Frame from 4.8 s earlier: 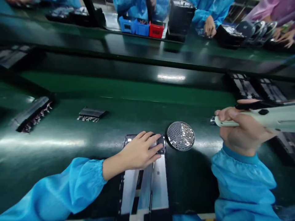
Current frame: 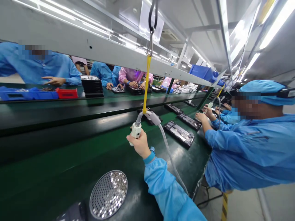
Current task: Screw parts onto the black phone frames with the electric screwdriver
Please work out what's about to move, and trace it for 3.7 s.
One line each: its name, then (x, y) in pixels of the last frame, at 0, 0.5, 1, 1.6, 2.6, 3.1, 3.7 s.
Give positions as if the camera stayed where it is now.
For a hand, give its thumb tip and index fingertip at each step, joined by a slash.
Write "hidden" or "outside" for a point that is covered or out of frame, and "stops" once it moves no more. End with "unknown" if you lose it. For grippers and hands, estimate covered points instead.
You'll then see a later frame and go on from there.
white electric screwdriver: (136, 130) (138, 134) (138, 134) (138, 134) (109, 174) (109, 174) (116, 167)
black phone frame with silver panels: (71, 215) (19, 165) (11, 166) outside outside stops
right hand: (125, 136)/(131, 134) (128, 139)/(132, 133) (128, 139)/(132, 135) (127, 138)/(131, 133) (95, 190)/(90, 182) (95, 190)/(91, 182) (103, 179)/(98, 168)

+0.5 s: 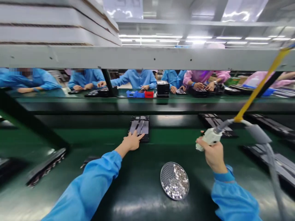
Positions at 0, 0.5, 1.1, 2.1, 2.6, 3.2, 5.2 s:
white electric screwdriver: (210, 138) (209, 139) (210, 139) (186, 161) (185, 161) (195, 159) (211, 139)
black phone frame with silver panels: (139, 128) (136, 128) (130, 129) (96, 131) stops
left hand: (140, 142)/(142, 134) (135, 141)/(135, 136) (138, 148)/(140, 141) (154, 169)/(154, 158) (155, 169)/(154, 158) (154, 168)/(154, 158) outside/(125, 207)
right hand: (197, 139)/(201, 135) (197, 139)/(200, 137) (197, 138)/(200, 134) (172, 166)/(170, 158) (171, 165)/(170, 158) (179, 162)/(177, 151) (199, 142)/(197, 138)

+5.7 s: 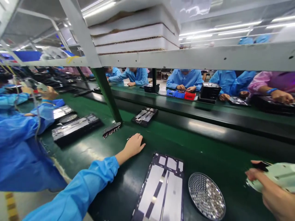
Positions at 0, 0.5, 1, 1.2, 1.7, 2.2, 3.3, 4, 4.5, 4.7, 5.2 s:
white electric screwdriver: (274, 176) (286, 176) (288, 177) (288, 177) (287, 174) (280, 175) (204, 160) (200, 160) (197, 159) (198, 160) (224, 176)
left hand: (144, 143)/(143, 140) (146, 141)/(144, 143) (179, 160)/(182, 156) (181, 164)/(184, 162) (181, 176)/(184, 166) (183, 198)/(190, 183) (182, 203)/(189, 189) (183, 195)/(185, 179) (183, 197)/(185, 180) (183, 196)/(185, 181) (180, 200)/(184, 185)
right hand: (251, 167)/(256, 171) (250, 166)/(261, 171) (250, 166)/(256, 164) (251, 167)/(257, 163) (248, 165)/(254, 162) (243, 165)/(250, 162) (192, 162)/(190, 151) (186, 162)/(186, 153) (185, 160)/(184, 154) (184, 161)/(184, 157) (210, 174)/(209, 164)

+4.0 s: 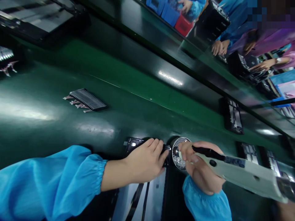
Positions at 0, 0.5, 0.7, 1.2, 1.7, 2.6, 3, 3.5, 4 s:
white electric screwdriver: (237, 172) (233, 171) (229, 168) (255, 184) (242, 176) (260, 198) (225, 197) (216, 194) (215, 193)
left hand: (167, 167)/(168, 149) (166, 167)/(167, 150) (166, 166)/(166, 150) (162, 169)/(165, 154) (162, 169)/(165, 149) (161, 169)/(165, 147) (163, 170)/(165, 147) (163, 171)/(165, 147) (163, 168)/(162, 150)
right hand: (193, 155)/(198, 146) (192, 154)/(194, 148) (188, 152)/(191, 149) (218, 166)/(224, 158) (207, 159)/(213, 153) (220, 174)/(230, 161) (187, 172)/(191, 165) (182, 171)/(186, 166) (181, 170)/(186, 165)

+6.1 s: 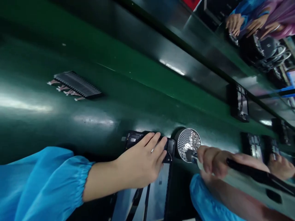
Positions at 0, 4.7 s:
white electric screwdriver: (258, 187) outside
black phone frame with silver panels: (145, 182) (140, 143)
left hand: (163, 166)/(167, 151) (143, 148)/(150, 143)
right hand: (247, 184)/(222, 159) (275, 139)/(279, 147)

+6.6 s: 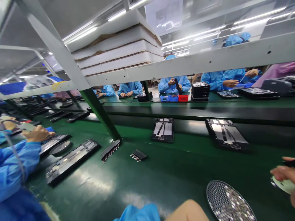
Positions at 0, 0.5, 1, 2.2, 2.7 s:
black phone frame with silver panels: (226, 134) (226, 134) (226, 134) (200, 129) (179, 215)

